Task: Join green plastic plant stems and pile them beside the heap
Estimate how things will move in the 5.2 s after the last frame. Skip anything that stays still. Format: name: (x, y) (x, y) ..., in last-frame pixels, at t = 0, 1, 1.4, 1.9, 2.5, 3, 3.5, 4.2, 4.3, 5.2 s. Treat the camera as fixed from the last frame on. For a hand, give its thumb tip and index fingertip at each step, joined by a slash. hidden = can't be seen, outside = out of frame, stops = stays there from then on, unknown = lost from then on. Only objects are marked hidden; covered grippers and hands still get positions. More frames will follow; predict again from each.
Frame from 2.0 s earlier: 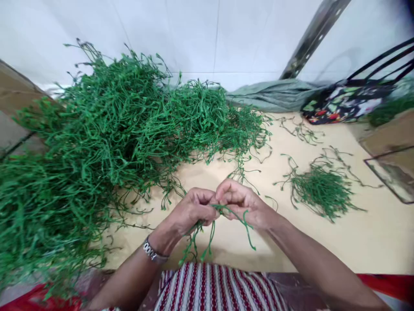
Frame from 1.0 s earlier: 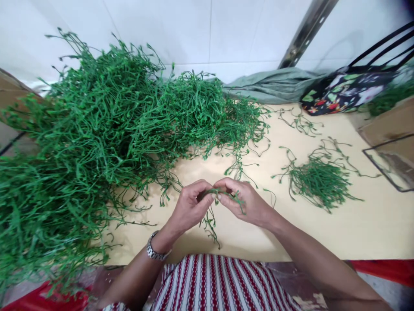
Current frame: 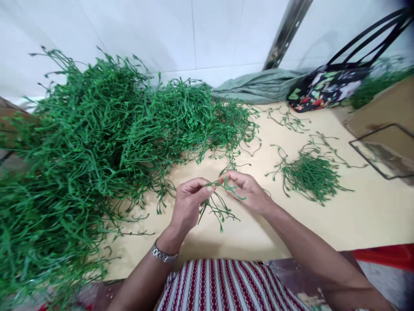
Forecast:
branched green plastic sprig: (215, 194) (215, 208) (202, 206) (213, 194) (216, 195) (218, 203) (216, 207) (212, 204) (213, 204) (207, 190)
left hand: (217, 189)/(214, 191) (216, 195)/(211, 195) (208, 185)/(204, 193) (211, 187)/(210, 185) (213, 191)/(210, 192) (216, 202)/(210, 202) (215, 208)/(213, 199) (209, 196)/(205, 203) (208, 195)/(206, 202) (195, 181)/(193, 181)
right hand: (220, 187)/(217, 189) (217, 204)/(221, 206) (227, 207)/(231, 212) (303, 161)/(312, 147) (213, 199)/(216, 202) (213, 202)/(216, 198) (213, 202)/(214, 200) (218, 193)/(209, 198) (217, 193)/(215, 203) (288, 156)/(286, 153)

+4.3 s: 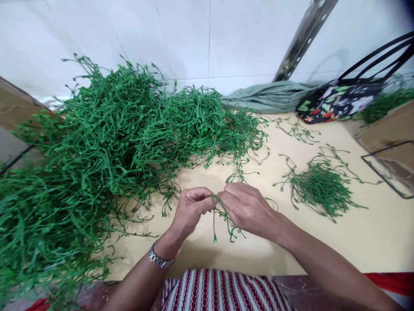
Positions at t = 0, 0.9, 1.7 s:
branched green plastic sprig: (221, 209) (217, 195) (220, 203)
left hand: (216, 200)/(215, 207) (206, 185)/(203, 185) (216, 199)/(214, 199)
right hand: (226, 199)/(224, 209) (299, 166)/(297, 163) (218, 201)/(218, 202)

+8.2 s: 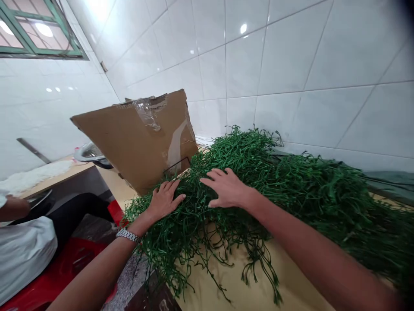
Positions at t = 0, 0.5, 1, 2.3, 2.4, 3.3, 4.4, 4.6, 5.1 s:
large heap of green plastic stems: (265, 181) (280, 181) (276, 181) (293, 179) stops
small tangle of thin green stems: (388, 242) (388, 242) (388, 242) outside outside outside outside stops
left hand: (183, 194)/(180, 181) (184, 199)/(181, 185) (186, 186)/(185, 175) (383, 239)/outside (381, 235)/(412, 213) unknown
right hand: (214, 204)/(205, 183) (269, 188)/(256, 178) (273, 194)/(259, 184) outside outside outside outside outside unknown

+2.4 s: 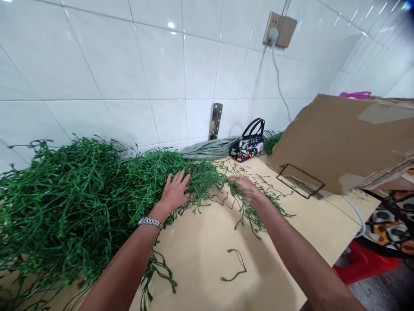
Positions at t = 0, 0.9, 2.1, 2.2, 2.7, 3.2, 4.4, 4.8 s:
small tangle of thin green stems: (212, 181) (201, 203) (208, 194) stops
few loose green stems: (234, 168) (234, 168) (234, 168) (234, 168) (234, 168) (224, 168) (209, 138) hidden
right hand: (223, 180)/(221, 179) (201, 211)/(196, 211) (253, 269)/(247, 264) (258, 270)/(257, 275) (281, 213)/(280, 218) (226, 168)/(227, 166) (212, 162)/(205, 153) (210, 240)/(201, 236)

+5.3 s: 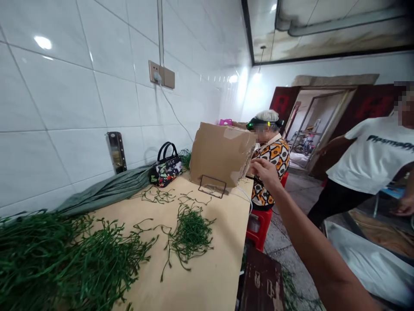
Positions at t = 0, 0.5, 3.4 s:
right hand: (252, 160)/(245, 162) (187, 248)/(179, 252) (157, 221)/(157, 216)

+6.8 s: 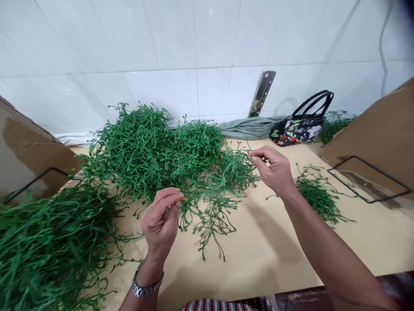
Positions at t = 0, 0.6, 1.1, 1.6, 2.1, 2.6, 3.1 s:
thin green plastic stem: (250, 150) (266, 169) hidden hidden hidden hidden hidden
branched green plastic sprig: hidden (218, 202) (243, 202) (248, 204) (250, 201) (252, 213) (243, 213)
left hand: (180, 202)/(185, 198) (190, 202)/(196, 195) (226, 197)/(230, 196) (239, 201)/(245, 199) (245, 222)/(250, 210) (244, 218)/(240, 205) (244, 211)/(246, 216)
right hand: (254, 157)/(249, 157) (268, 182)/(262, 180) (277, 207)/(271, 194) (259, 202)/(256, 202) (257, 192)/(259, 201) (259, 191)/(258, 199) (252, 213)/(251, 216)

